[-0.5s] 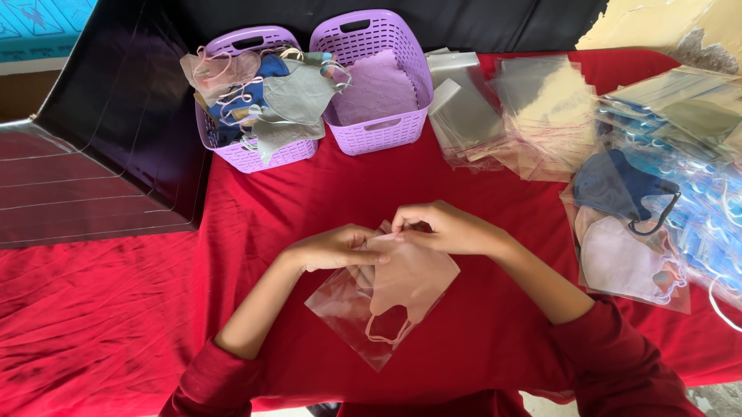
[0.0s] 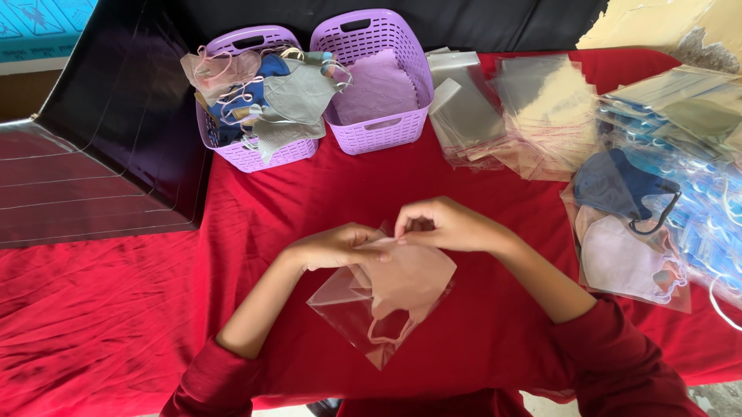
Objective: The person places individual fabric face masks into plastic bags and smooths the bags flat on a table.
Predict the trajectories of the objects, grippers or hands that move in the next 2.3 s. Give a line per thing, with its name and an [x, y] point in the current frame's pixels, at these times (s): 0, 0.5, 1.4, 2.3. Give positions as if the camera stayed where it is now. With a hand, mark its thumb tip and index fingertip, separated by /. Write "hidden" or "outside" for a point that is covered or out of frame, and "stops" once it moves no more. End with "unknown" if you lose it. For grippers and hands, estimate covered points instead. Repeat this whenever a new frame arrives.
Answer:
pale pink fabric face mask: [406, 278] [398, 276] [382, 279] [375, 262]
clear plastic bag: [374, 298] [375, 293] [385, 287] [382, 266]
left hand: [390, 261]/[398, 259] [382, 253]/[389, 252] [392, 247]/[390, 249] [388, 220]/[399, 200]
right hand: [398, 243]/[399, 238] [404, 240]/[399, 237] [395, 238]/[389, 226] [397, 231]/[390, 188]

